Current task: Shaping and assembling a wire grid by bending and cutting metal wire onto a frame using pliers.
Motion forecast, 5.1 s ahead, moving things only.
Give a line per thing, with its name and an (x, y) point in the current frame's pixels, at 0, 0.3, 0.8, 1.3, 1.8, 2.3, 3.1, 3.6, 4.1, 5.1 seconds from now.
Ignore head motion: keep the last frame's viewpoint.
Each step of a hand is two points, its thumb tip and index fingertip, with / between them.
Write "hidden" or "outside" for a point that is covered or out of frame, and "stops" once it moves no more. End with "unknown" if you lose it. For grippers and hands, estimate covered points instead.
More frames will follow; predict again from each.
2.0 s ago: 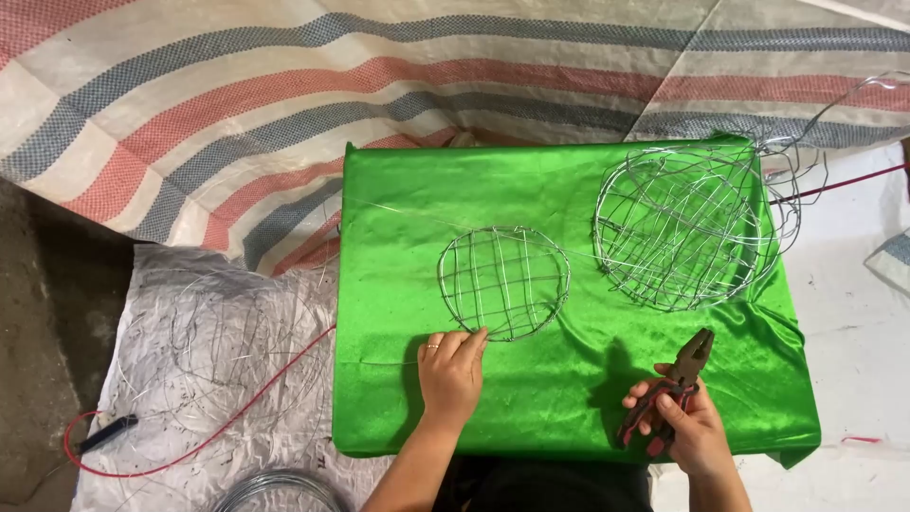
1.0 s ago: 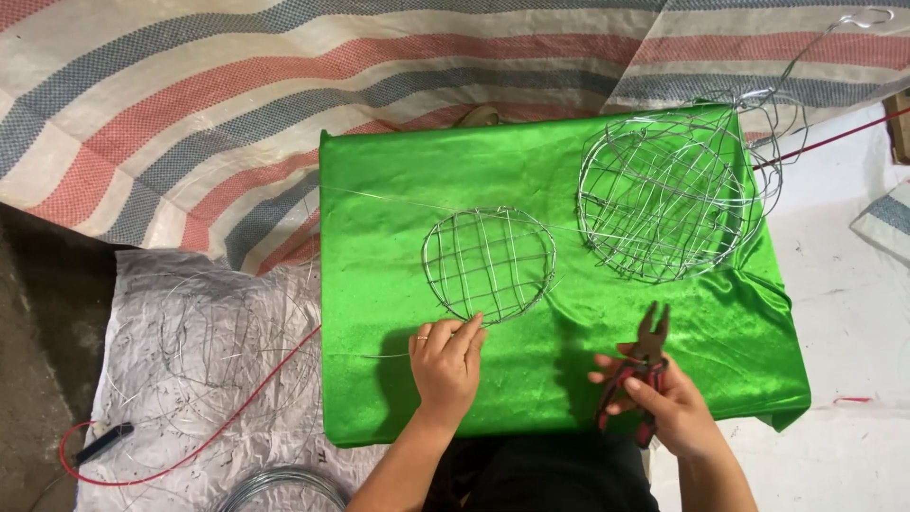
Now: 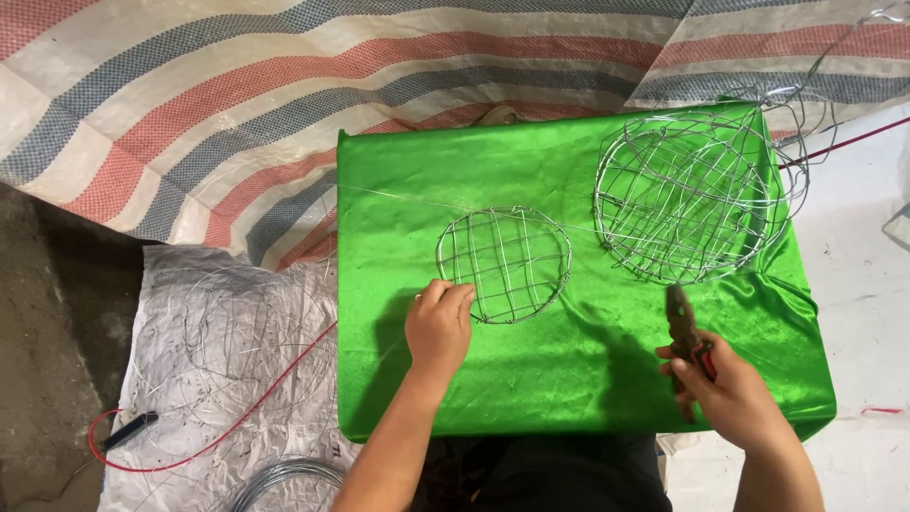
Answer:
red and black pliers: (688, 348) (655, 338) (636, 352) (670, 358) stops
medium-length wire strand: (473, 293) (492, 331) (532, 379) (518, 371) (526, 383) (720, 347) (684, 292) stops
long thin wire strand: (488, 213) (488, 213) (488, 213) (488, 213) (488, 213) (488, 213) (504, 220) (485, 403) (443, 387) (483, 290)
left hand: (468, 294)/(471, 289) (488, 336)/(488, 331) (531, 373)/(542, 377) (506, 366)/(521, 366) (508, 361)/(522, 379) (530, 311)/(525, 282) (514, 210)/(532, 193) (506, 411)/(517, 384) (400, 390)/(407, 378) (546, 285)/(538, 252)
right hand: (678, 365)/(676, 340) (654, 353)/(641, 315) (643, 372)/(654, 334) (609, 394)/(604, 383) (603, 433)/(593, 432) (777, 359)/(769, 349) (716, 326)/(714, 317) (600, 310)/(585, 315) (610, 344)/(587, 341) (565, 352)/(563, 352)

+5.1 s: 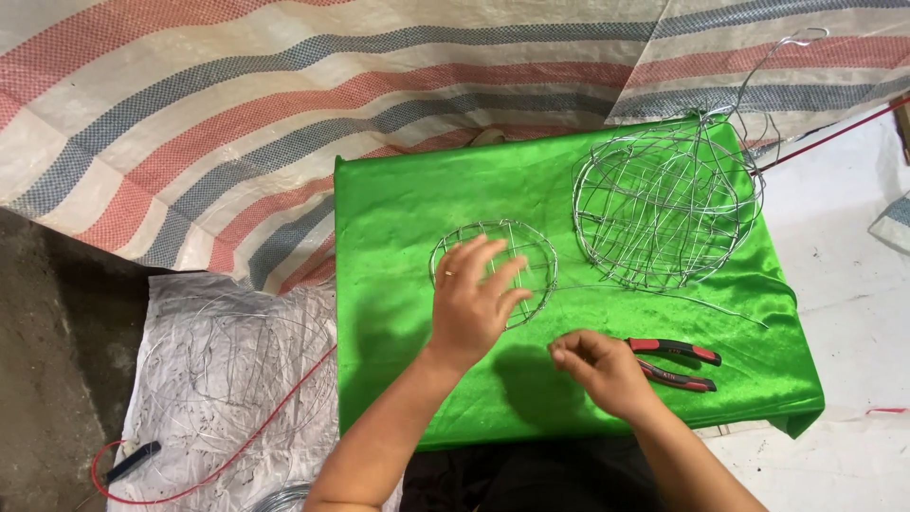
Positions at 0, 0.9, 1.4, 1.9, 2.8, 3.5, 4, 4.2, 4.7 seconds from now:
long thin wire strand: (476, 302) (521, 187) (519, 180) (511, 173) (509, 174) (511, 173) (495, 173) (454, 194) (413, 254)
left hand: (531, 290)/(521, 258) (545, 225)/(531, 227) (541, 219)/(532, 222) (535, 221)/(526, 220) (536, 219)/(526, 221) (530, 223)/(529, 222) (522, 223)/(524, 224) (519, 242)/(520, 246) (537, 303)/(535, 299)
right hand: (555, 355)/(554, 356) (544, 292)/(553, 287) (540, 288)/(549, 289) (541, 291)/(546, 285) (538, 290)/(547, 289) (539, 291)/(547, 289) (550, 294)/(564, 273) (571, 280)/(576, 260) (547, 303)/(549, 299)

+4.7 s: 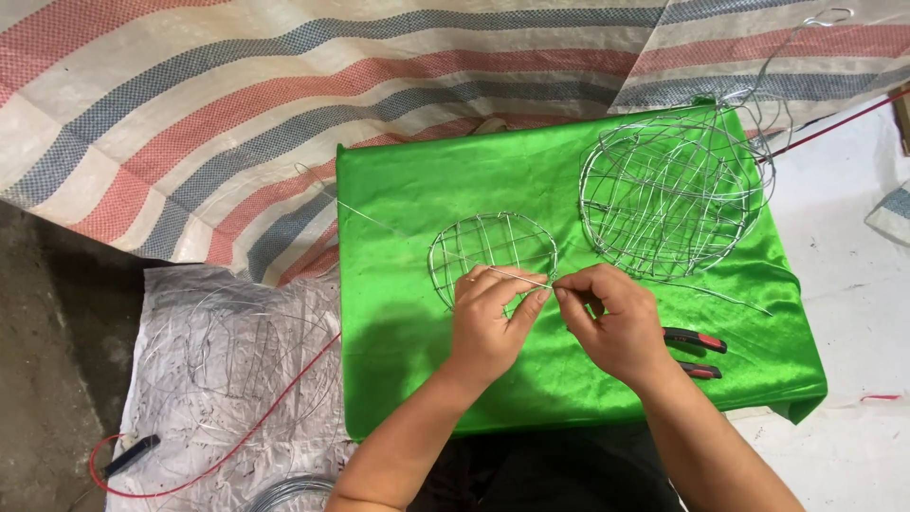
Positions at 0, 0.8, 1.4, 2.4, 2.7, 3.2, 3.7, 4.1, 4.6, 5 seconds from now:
red and black pliers: (674, 350) (674, 350) (610, 386) (565, 390) (565, 392) (581, 409) (587, 406) (590, 399) stops
long thin wire strand: (419, 242) (418, 344) (428, 364) (434, 392) (436, 390) (435, 389) (436, 380) (436, 371) stops
left hand: (548, 289)/(546, 286) (533, 322)/(532, 328) (533, 341)/(538, 339) (532, 362)/(535, 366) (537, 368)/(539, 371) (556, 382)/(557, 392) (561, 384)/(556, 400) (565, 375)/(567, 381) (568, 377)/(566, 390) (566, 372)/(560, 385)
right hand: (557, 290)/(559, 286) (647, 322)/(659, 297) (607, 400)/(600, 422) (568, 410)/(560, 368) (565, 409)/(562, 380) (566, 431)/(565, 432) (575, 429)/(587, 430) (575, 433)/(562, 409) (579, 415)/(576, 414) (579, 406)/(575, 405)

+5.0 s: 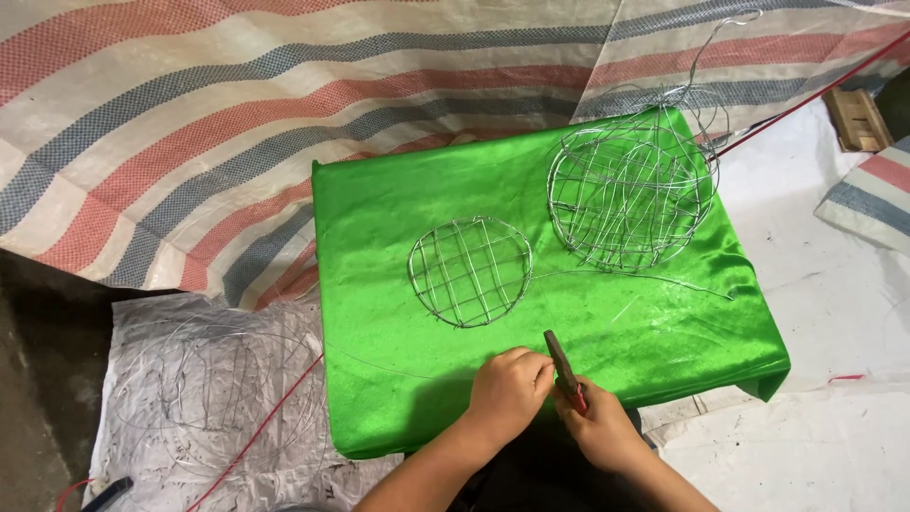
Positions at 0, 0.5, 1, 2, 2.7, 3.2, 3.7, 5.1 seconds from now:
red and black pliers: (569, 381) (615, 368) (593, 349) (612, 340) stops
long thin wire strand: (422, 377) (411, 360) (411, 359) (421, 352) (485, 341) (471, 215) (500, 178) (490, 174)
left hand: (545, 367)/(541, 380) (520, 339)/(524, 335) (526, 335)/(529, 333) (517, 348)/(528, 357) (553, 357)/(573, 331) (490, 220)/(486, 219) (477, 179)/(479, 177) (447, 167)/(448, 158)
right hand: (561, 401)/(557, 401) (621, 383)/(615, 334) (583, 362)/(595, 314) (605, 361)/(561, 342) (565, 352)/(581, 364) (608, 312)/(620, 266) (672, 295)/(675, 272) (726, 260)/(726, 257)

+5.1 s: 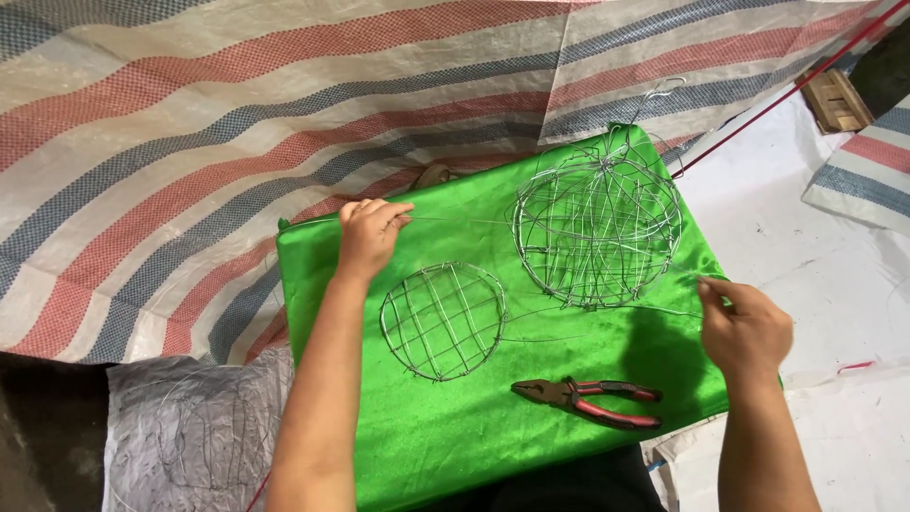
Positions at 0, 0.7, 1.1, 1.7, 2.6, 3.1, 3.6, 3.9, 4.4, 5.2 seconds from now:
small round wire grid: (442, 321) (442, 321) (442, 321) (442, 321) (449, 326) (439, 355) (464, 388) (469, 394) (484, 380) (494, 395)
short cut wire piece: (543, 340) (543, 340) (543, 340) (543, 340) (543, 336) (514, 319) (519, 339) (518, 343) (531, 354) (530, 344)
left hand: (410, 218)/(410, 208) (449, 218)/(449, 201) (435, 244)/(396, 207) (420, 354)/(405, 322) (458, 263)/(458, 264) (451, 298)/(458, 284) (468, 339)/(475, 318) (475, 335)/(477, 330) (436, 321)/(444, 322) (440, 350)/(446, 339)
right hand: (706, 285)/(706, 280) (758, 306)/(745, 283) (718, 298)/(727, 261) (597, 390)/(600, 369) (560, 342)/(567, 336) (533, 340)/(528, 330) (507, 349)/(506, 351) (506, 358)/(511, 358) (561, 346)/(561, 309) (564, 337)/(565, 330)

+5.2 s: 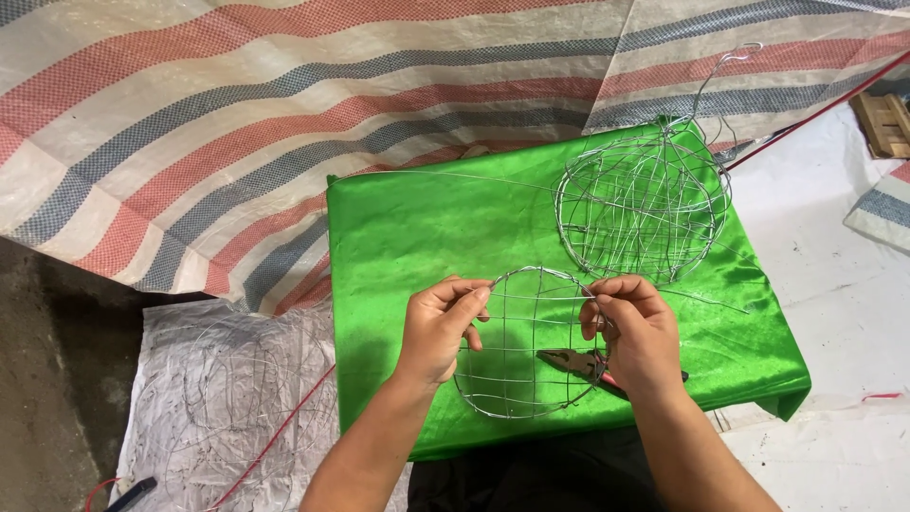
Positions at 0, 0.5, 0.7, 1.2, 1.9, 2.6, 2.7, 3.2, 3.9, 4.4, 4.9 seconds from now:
small round wire grid: (529, 343) (531, 342) (532, 342) (534, 346) (545, 336) (553, 351) (554, 353) (560, 362) (556, 357) (558, 363) (557, 371)
short cut wire piece: (569, 299) (574, 295) (578, 295) (575, 300) (613, 286) (595, 287) (594, 288) (587, 291) (567, 292) (554, 295) (550, 296)
left hand: (485, 291)/(490, 285) (482, 292)/(487, 285) (483, 293)/(488, 286) (483, 296)/(486, 288) (498, 304)/(525, 293) (499, 306)/(526, 307) (500, 305)/(522, 297) (510, 313)/(522, 319) (514, 315)/(510, 324) (502, 310)/(504, 323) (488, 301)/(510, 319)
right hand: (602, 298)/(603, 291) (611, 295)/(604, 282) (604, 296)/(602, 284) (582, 305)/(591, 295) (662, 288)/(667, 290) (649, 282)/(651, 283) (653, 279)/(649, 280) (640, 278)/(637, 278) (618, 283)/(621, 286) (605, 284)/(606, 290) (597, 291)/(599, 290)

